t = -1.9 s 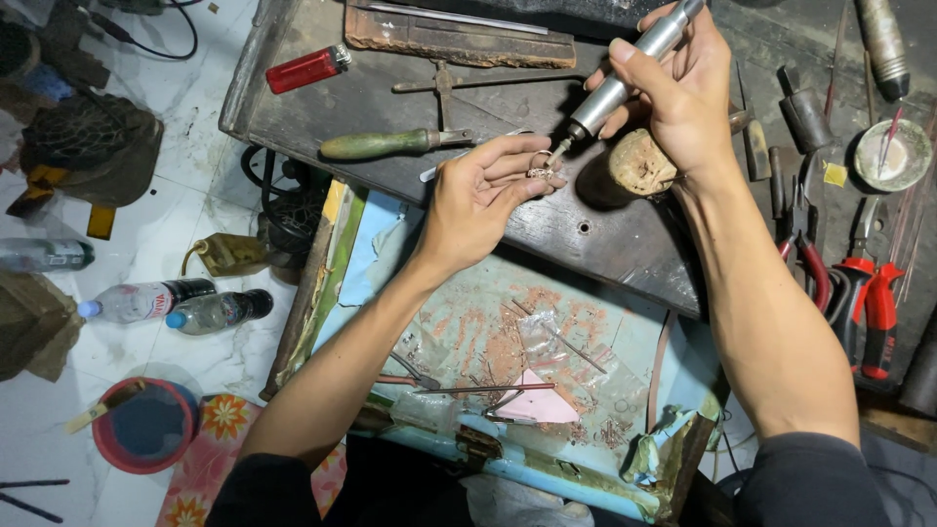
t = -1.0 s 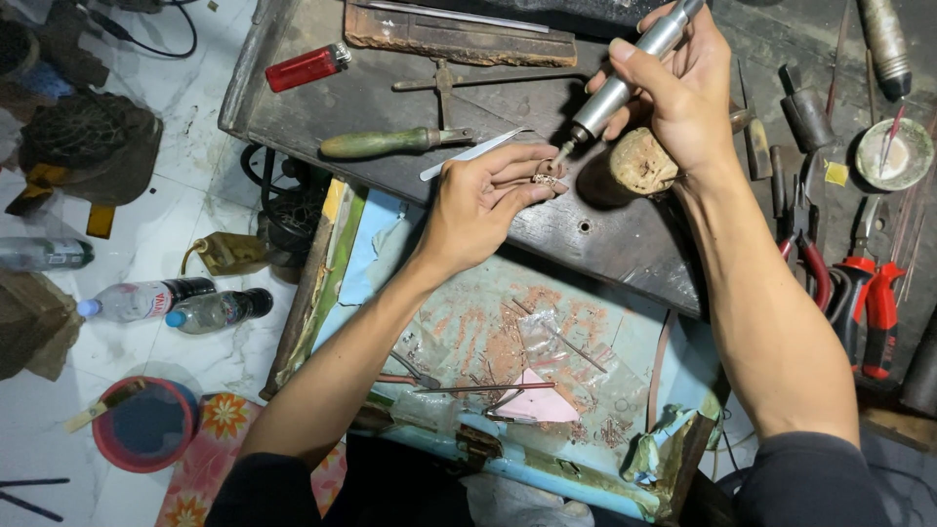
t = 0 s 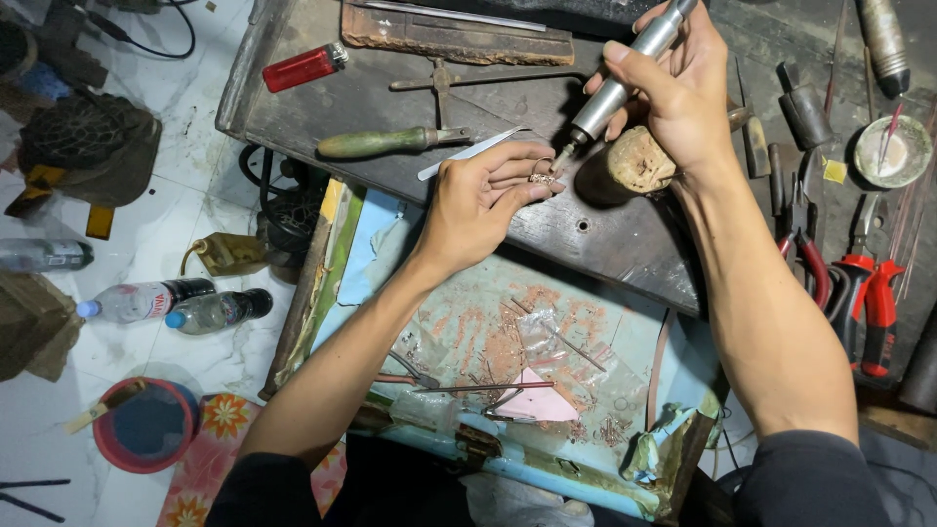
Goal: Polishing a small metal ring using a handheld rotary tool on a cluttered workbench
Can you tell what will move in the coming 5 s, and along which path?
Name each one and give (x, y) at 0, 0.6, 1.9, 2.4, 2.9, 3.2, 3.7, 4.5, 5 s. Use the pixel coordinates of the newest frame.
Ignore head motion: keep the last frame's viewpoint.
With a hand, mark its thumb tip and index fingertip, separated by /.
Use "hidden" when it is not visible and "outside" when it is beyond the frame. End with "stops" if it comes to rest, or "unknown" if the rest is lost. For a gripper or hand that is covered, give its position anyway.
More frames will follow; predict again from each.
left hand: (539, 191)/(551, 159) (544, 191)/(551, 157) (539, 180)/(558, 143) stops

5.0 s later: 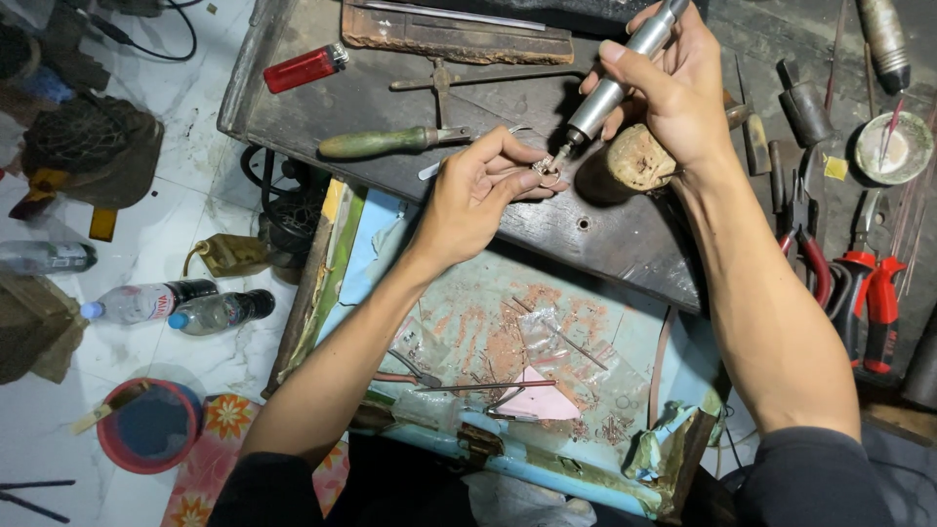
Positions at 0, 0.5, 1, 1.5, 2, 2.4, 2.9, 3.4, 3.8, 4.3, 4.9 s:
small metal ring: (543, 165) (542, 163) (527, 147) (524, 159) (526, 158) (530, 141) (530, 144) (532, 149) (533, 149) (533, 152) (539, 164)
left hand: (537, 174)/(537, 169) (535, 172)/(537, 165) (529, 164)/(533, 137) (526, 168)/(529, 147) (532, 173)/(529, 145) (531, 150)/(526, 136) (527, 154)/(521, 150) (526, 156)/(528, 150) (529, 155)/(529, 152) (530, 158)/(530, 154) (534, 166)/(533, 155)
right hand: (602, 50)/(635, 31) (601, 53)/(634, 34) (616, 42)/(627, 30) (610, 61)/(617, 23) (604, 60)/(618, 26) (597, 77)/(619, 31) (591, 82)/(620, 34) (590, 81)/(631, 36) (586, 80)/(623, 38) (588, 74)/(623, 39) (593, 71)/(636, 34)

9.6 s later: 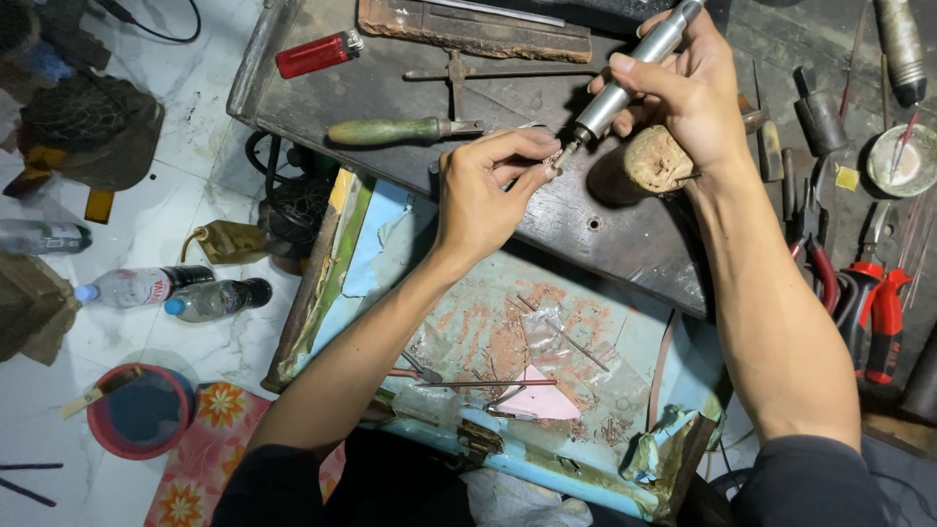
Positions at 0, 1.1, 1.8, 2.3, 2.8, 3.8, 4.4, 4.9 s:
left hand: (551, 173)/(556, 155) (556, 173)/(555, 155) (552, 164)/(553, 146) (540, 161)/(552, 137) (557, 177)/(564, 139) (572, 181)/(559, 156) stops

